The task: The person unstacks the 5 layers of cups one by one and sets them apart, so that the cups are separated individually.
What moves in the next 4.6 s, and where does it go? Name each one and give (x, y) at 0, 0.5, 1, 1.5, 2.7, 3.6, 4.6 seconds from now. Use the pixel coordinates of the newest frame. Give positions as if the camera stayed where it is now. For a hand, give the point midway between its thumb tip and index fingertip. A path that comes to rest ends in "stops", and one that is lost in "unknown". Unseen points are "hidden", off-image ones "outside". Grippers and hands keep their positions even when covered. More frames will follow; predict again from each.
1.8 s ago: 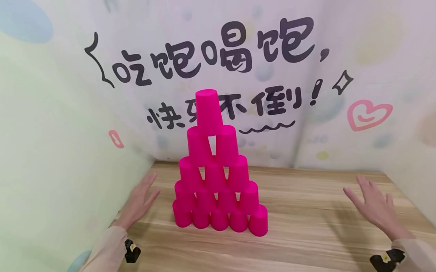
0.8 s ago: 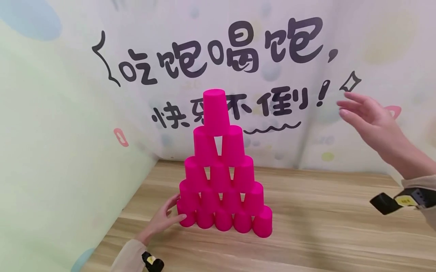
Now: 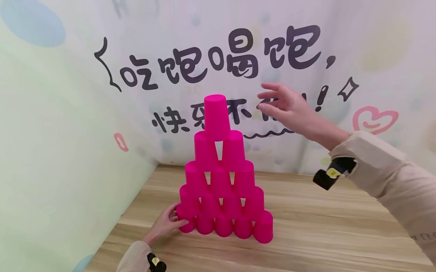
pink plastic cup: (217, 118) (217, 118) (217, 118) (220, 108) (304, 136) (301, 187) (299, 189)
right hand: (258, 97) (224, 101) (217, 111) (221, 104) (305, 133) (300, 183) (304, 177)

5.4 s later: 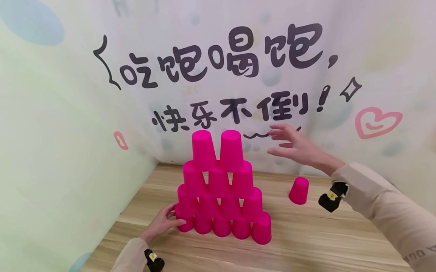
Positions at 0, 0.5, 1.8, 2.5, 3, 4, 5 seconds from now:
pink plastic cup: (232, 150) (231, 151) (273, 140) (329, 163) (323, 188) (318, 194) (313, 195)
right hand: (268, 139) (235, 142) (274, 136) (329, 161) (323, 186) (318, 192) (317, 139)

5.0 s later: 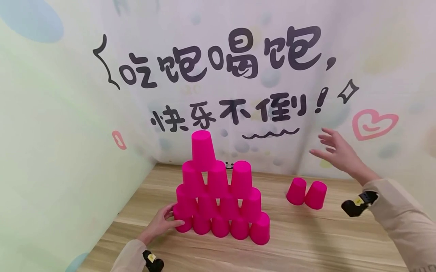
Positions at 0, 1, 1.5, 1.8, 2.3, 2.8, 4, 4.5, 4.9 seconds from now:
pink plastic cup: (203, 150) (203, 150) (204, 151) (205, 149) (229, 125) (294, 134) (340, 197) (336, 199) (336, 198)
right hand: (315, 140) (211, 137) (202, 146) (204, 144) (230, 121) (295, 128) (344, 193) (339, 196) (337, 198)

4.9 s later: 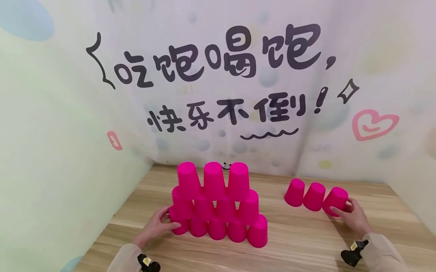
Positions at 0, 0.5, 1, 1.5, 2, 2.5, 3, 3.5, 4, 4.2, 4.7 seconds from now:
pink plastic cup: (238, 181) (238, 181) (238, 181) (238, 181) (238, 181) (238, 182) (260, 160) (298, 164) (307, 190) (305, 198) (303, 208)
right hand: (336, 200) (344, 191) (342, 154) (290, 148) (245, 172) (237, 178) (260, 158) (296, 162) (304, 187) (304, 195) (302, 205)

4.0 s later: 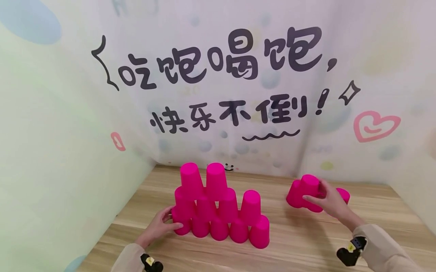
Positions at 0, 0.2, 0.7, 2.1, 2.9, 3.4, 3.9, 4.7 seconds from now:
pink plastic cup: (309, 190) (307, 199) (304, 209) (301, 210) stops
pink plastic cup: (217, 181) (217, 181) (217, 181) (217, 181) (217, 181) (217, 181) (217, 181) (235, 163)
right hand: (306, 188) (306, 196) (304, 206) (305, 200) (282, 162) (236, 166) (216, 177) (236, 161)

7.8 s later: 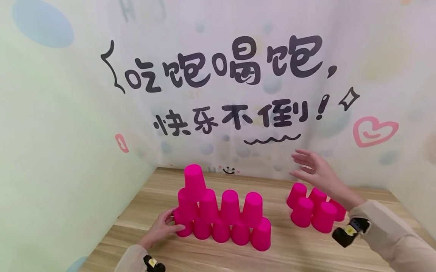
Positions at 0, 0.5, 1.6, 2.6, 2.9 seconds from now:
pink plastic cup: (195, 183) (195, 183) (197, 177) (299, 159) (333, 173)
right hand: (291, 162) (232, 162) (199, 175) (300, 158) (335, 173)

